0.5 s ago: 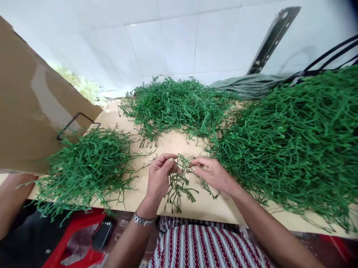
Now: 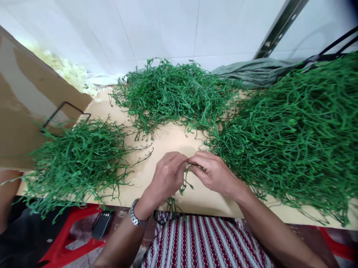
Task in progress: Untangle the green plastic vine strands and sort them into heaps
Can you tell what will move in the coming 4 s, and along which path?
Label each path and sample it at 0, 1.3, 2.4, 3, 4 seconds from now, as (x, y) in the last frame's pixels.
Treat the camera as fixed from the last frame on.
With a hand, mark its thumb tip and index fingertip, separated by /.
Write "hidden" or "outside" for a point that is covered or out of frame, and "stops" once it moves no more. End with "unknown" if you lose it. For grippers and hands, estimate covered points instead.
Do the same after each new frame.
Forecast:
tangled bunch of green plastic vine strands: (178, 186) (181, 173) (181, 177) (179, 186) (174, 178)
left hand: (183, 163)/(190, 164) (184, 156)/(185, 161) (187, 161)/(188, 162) (188, 170)/(190, 179) (192, 160)/(194, 164)
right hand: (191, 167)/(187, 165) (200, 161)/(194, 159) (192, 163)/(187, 157) (199, 165)/(198, 168) (217, 159)/(207, 155)

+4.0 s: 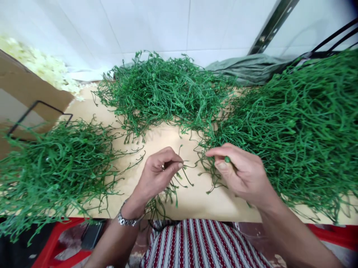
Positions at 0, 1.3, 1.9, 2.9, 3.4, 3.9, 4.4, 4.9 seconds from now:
tangled bunch of green plastic vine strands: (167, 190) (167, 197) (167, 188) (166, 172) (176, 165) (161, 182) (162, 184) (163, 191)
green plastic vine sprig: (227, 162) (199, 185) (200, 160) (310, 129) hidden hidden hidden hidden
left hand: (187, 167)/(189, 172) (197, 180)/(184, 188) (192, 155)/(187, 162) (177, 138)/(174, 144) (186, 141)/(180, 145) (179, 137)/(177, 140) (181, 144)/(183, 141) (185, 160)/(182, 161)
right hand: (214, 167)/(204, 163) (197, 185)/(205, 194) (188, 160)/(188, 162) (301, 132)/(287, 129) outside/(354, 62) (208, 156)/(201, 141) (178, 160)/(177, 162) (182, 160)/(188, 167)

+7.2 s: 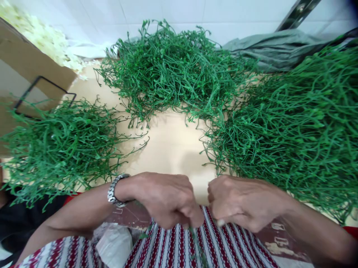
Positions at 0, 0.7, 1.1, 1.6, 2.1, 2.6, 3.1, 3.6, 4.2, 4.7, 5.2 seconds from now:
tangled bunch of green plastic vine strands: (190, 234) (171, 174) (172, 173) (186, 168) (189, 171) (187, 165) (193, 170) (192, 163) (195, 163) (192, 162) (190, 157)
green plastic vine sprig: hidden hidden (195, 156) (196, 166) (191, 139) (187, 162) (211, 146) (213, 146) (209, 146) (205, 145) (203, 147)
left hand: (174, 212)/(171, 216) (201, 140)/(197, 144) (196, 134)/(193, 138) (192, 119)/(189, 123) (192, 121)/(189, 124) (189, 112)/(184, 115) (190, 113)/(186, 117) (190, 134)/(190, 134) (190, 152)/(189, 149) (184, 149)/(184, 150) (183, 151)/(186, 152)
right hand: (222, 211)/(243, 228) (190, 151)/(191, 153) (191, 148)/(191, 154) (195, 168)/(193, 175) (187, 140)/(189, 140) (196, 163)/(187, 167) (200, 145)/(199, 150) (198, 146)/(197, 147) (196, 146)/(191, 145) (193, 150)/(188, 145) (191, 151)/(187, 145)

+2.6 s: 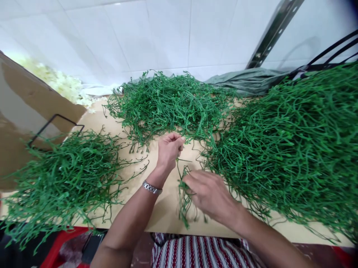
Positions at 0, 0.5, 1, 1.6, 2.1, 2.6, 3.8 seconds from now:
tangled bunch of green plastic vine strands: (186, 190) (192, 194) (190, 187) (193, 187) (191, 186) (189, 181) (178, 192)
green plastic vine sprig: (186, 186) (207, 169) (208, 169) (204, 169) (202, 168) (200, 170) (193, 177)
left hand: (184, 139)/(180, 142) (185, 141)/(181, 144) (186, 159)/(186, 159) (188, 176)/(186, 173) (182, 174)/(182, 174) (182, 176)/(184, 177) (183, 182)/(183, 188)
right hand: (195, 187)/(186, 192) (196, 168)/(197, 172) (194, 169)/(194, 171) (192, 170)/(188, 170) (191, 174)/(186, 168) (189, 175)/(184, 170) (187, 182)/(192, 189)

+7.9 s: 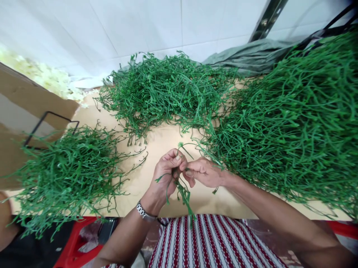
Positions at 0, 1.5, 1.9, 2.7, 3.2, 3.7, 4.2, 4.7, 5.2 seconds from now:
tangled bunch of green plastic vine strands: (182, 182) (184, 182) (175, 166) (189, 169) (189, 169) (190, 172) (190, 171) (190, 173) (194, 177)
left hand: (185, 157)/(180, 162) (184, 154)/(177, 157) (173, 143)/(163, 151) (189, 147)/(187, 150) (185, 145)/(181, 148) (186, 147)/(178, 146) (184, 142)/(175, 144) (183, 145)/(177, 148) (185, 149)/(179, 152)
right hand: (182, 172)/(189, 183) (184, 170)/(188, 181) (190, 184)/(195, 196) (189, 164)/(193, 166) (191, 163)/(191, 168) (189, 165)/(186, 170) (190, 161)/(192, 168) (191, 166)/(193, 173) (195, 172)/(197, 178)

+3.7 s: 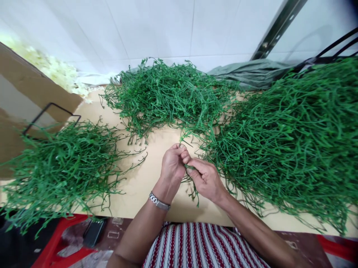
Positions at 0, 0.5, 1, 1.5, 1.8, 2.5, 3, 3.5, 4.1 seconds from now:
tangled bunch of green plastic vine strands: (190, 175) (191, 173) (190, 175) (194, 179) (181, 164) (167, 158) (191, 161) (187, 170) (192, 177)
left hand: (187, 150)/(180, 149) (186, 145)/(178, 146) (185, 148)/(179, 150) (187, 151)/(181, 154) (173, 144)/(168, 149) (158, 146)/(158, 147) (162, 203)/(159, 212) (184, 171)/(191, 169) (183, 175)/(187, 180)
right hand: (189, 168)/(186, 172) (191, 164)/(192, 171) (191, 169)/(193, 176) (195, 174)/(197, 181) (239, 147)/(234, 153) (197, 169)/(197, 174) (209, 165)/(201, 168) (201, 173)/(194, 175) (189, 180)/(183, 169)

